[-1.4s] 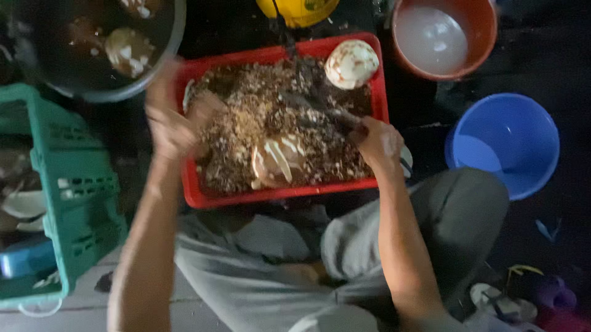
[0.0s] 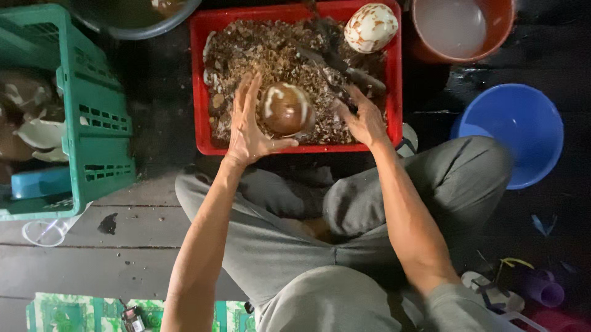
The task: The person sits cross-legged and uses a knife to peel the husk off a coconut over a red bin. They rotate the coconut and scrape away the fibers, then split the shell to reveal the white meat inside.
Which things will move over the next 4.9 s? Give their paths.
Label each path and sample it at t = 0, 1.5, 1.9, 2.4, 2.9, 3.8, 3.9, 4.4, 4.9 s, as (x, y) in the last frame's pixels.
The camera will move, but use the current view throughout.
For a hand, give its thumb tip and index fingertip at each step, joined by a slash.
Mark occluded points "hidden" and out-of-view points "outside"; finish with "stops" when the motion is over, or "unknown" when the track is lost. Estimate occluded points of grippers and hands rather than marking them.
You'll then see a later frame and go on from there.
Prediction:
brown-skinned coconut: (285, 109) (280, 100) (276, 101) (269, 98) (271, 97) (283, 98) (281, 96) (278, 105) (275, 108)
large knife: (342, 68) (334, 58) (338, 49) (290, 104) (297, 100) (318, 99) (337, 67) (346, 65) (342, 67)
left hand: (299, 145)/(258, 74) (304, 118)/(269, 77) (304, 118)/(269, 77) (298, 119)/(266, 75) (300, 116)/(269, 75) (311, 117)/(280, 72) (309, 117)/(280, 73) (310, 129)/(274, 92) (310, 131)/(256, 93)
right hand: (336, 102)/(346, 81) (345, 76)/(347, 66) (353, 77)/(355, 59) (318, 117)/(322, 105) (328, 105)/(335, 100) (340, 106)/(353, 101) (364, 79)/(368, 79) (365, 86)/(369, 83) (357, 87)/(363, 84)

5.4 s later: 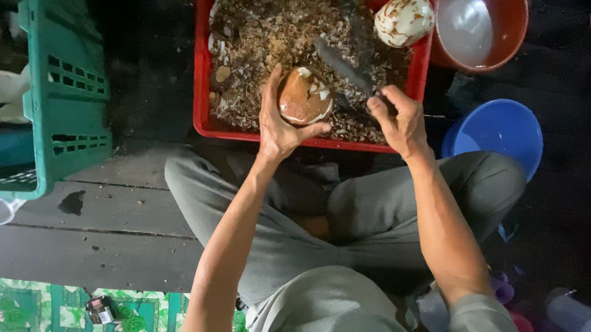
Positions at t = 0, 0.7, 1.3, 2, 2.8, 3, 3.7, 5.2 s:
brown-skinned coconut: (305, 96) (304, 96) (312, 110) (292, 102) (304, 112) (313, 104) (304, 97) (311, 106)
large knife: (353, 76) (364, 60) (361, 72) (357, 67) (347, 66) (359, 61) (326, 93) (344, 66)
left hand: (329, 125)/(276, 67) (327, 118)/(292, 69) (328, 138)/(290, 81) (255, 111)/(287, 82) (267, 103)/(321, 110) (270, 95)/(297, 88) (323, 116)/(282, 70) (323, 135)/(288, 72)
right hand: (371, 100)/(376, 101) (378, 81)/(383, 76) (377, 91)/(381, 87) (373, 89)/(373, 95) (338, 120)/(335, 88) (351, 104)/(341, 84) (351, 110)/(359, 110) (354, 113)/(349, 110)

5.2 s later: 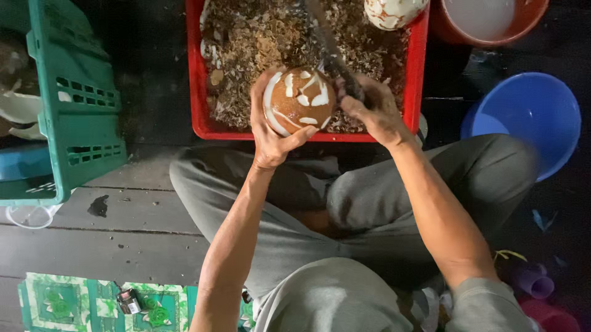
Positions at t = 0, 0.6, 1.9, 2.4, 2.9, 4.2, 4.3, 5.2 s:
large knife: (332, 57) (322, 88) (377, 75) (390, 51) (415, 74) stops
small dark peeler: (343, 100) (343, 100) (343, 100) (343, 100) (345, 101) (335, 50) (328, 52) (351, 73)
left hand: (313, 129)/(274, 70) (312, 120)/(276, 76) (315, 129)/(276, 63) (314, 126)/(279, 69) (319, 132)/(293, 59) (309, 14)/(308, 27) (309, 14)/(306, 27) (318, 127)/(288, 50)
right hand: (343, 103)/(342, 101) (350, 96)/(362, 100) (347, 73)/(338, 82) (384, 65)/(393, 41) (350, 112)/(354, 96) (370, 64)/(352, 51) (351, 75)/(354, 42) (353, 71)/(347, 64)

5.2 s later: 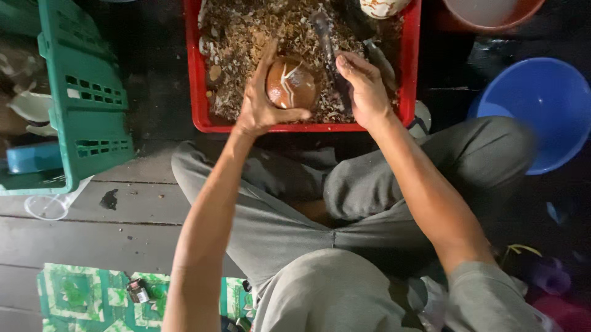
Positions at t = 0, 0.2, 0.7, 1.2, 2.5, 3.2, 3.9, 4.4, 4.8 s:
small dark peeler: (333, 60) (324, 52) (286, 66) (294, 66) (316, 62) (277, 74) (282, 72) (292, 66) (328, 65)
left hand: (308, 117)/(275, 44) (311, 115)/(276, 47) (317, 105)/(284, 56) (315, 102)/(288, 61) (310, 127)/(287, 51) (322, 116)/(284, 66) (317, 112)/(271, 62) (317, 113)/(271, 66) (311, 120)/(278, 49)
right hand: (340, 61)/(335, 54) (336, 62)/(329, 67) (298, 75)/(301, 79) (302, 82)/(306, 92) (326, 72)/(320, 68) (296, 80)/(297, 76) (299, 82)/(301, 86) (304, 79)/(303, 80) (332, 78)/(327, 72)

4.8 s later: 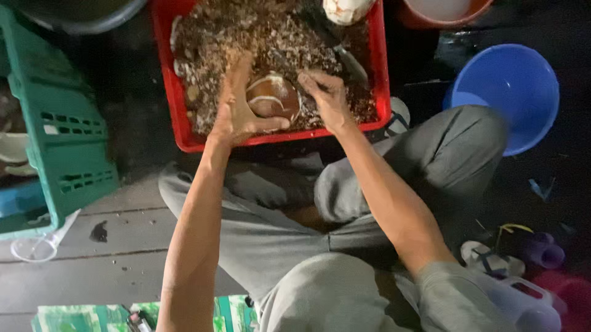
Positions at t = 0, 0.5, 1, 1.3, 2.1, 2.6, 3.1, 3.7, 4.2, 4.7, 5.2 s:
small dark peeler: (295, 72) (253, 72) (270, 73) (268, 74) (299, 80) (287, 82) (301, 79) (279, 65) (284, 68) (294, 83) (282, 70)
left hand: (288, 127)/(246, 62) (296, 110)/(256, 73) (296, 111)/(252, 77) (297, 109)/(248, 85) (293, 117)/(249, 74) (297, 117)/(258, 75) (297, 124)/(261, 65) (298, 114)/(267, 73) (301, 114)/(267, 70) (299, 115)/(272, 76) (297, 109)/(281, 76)
right hand: (304, 83)/(299, 77) (262, 82)/(266, 84) (281, 90)/(279, 79) (277, 87)/(275, 83) (297, 85)/(293, 73) (290, 87)/(286, 78) (312, 85)/(307, 76) (282, 76)/(278, 72) (287, 80)/(282, 77) (295, 85)/(290, 74) (292, 90)/(288, 79)

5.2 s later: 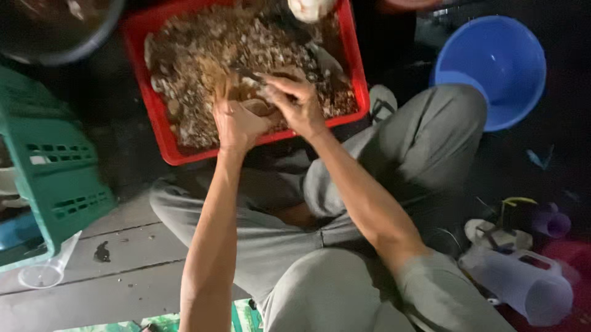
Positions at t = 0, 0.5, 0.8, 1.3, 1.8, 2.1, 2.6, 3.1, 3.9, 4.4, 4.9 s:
small dark peeler: (259, 79) (254, 90) (256, 69) (293, 70) (262, 81) (250, 75) (262, 75) (278, 79) (276, 76) (235, 102) (278, 84)
left hand: (278, 115)/(257, 86) (278, 111)/(232, 72) (279, 113)/(257, 92) (278, 138)/(235, 71) (279, 122)/(247, 80) (275, 127)/(238, 78) (280, 128)/(243, 84) (277, 125)/(238, 78) (281, 126)/(237, 83) (278, 118)/(239, 82) (285, 129)/(236, 73)
right hand: (270, 98)/(266, 87) (268, 98)/(265, 84) (269, 88)/(264, 78) (299, 79)/(293, 69) (266, 94)/(265, 97) (259, 86)/(256, 77) (260, 90)/(257, 87) (268, 89)/(266, 96) (290, 89)/(284, 82) (259, 107)/(256, 94) (279, 91)/(275, 81)

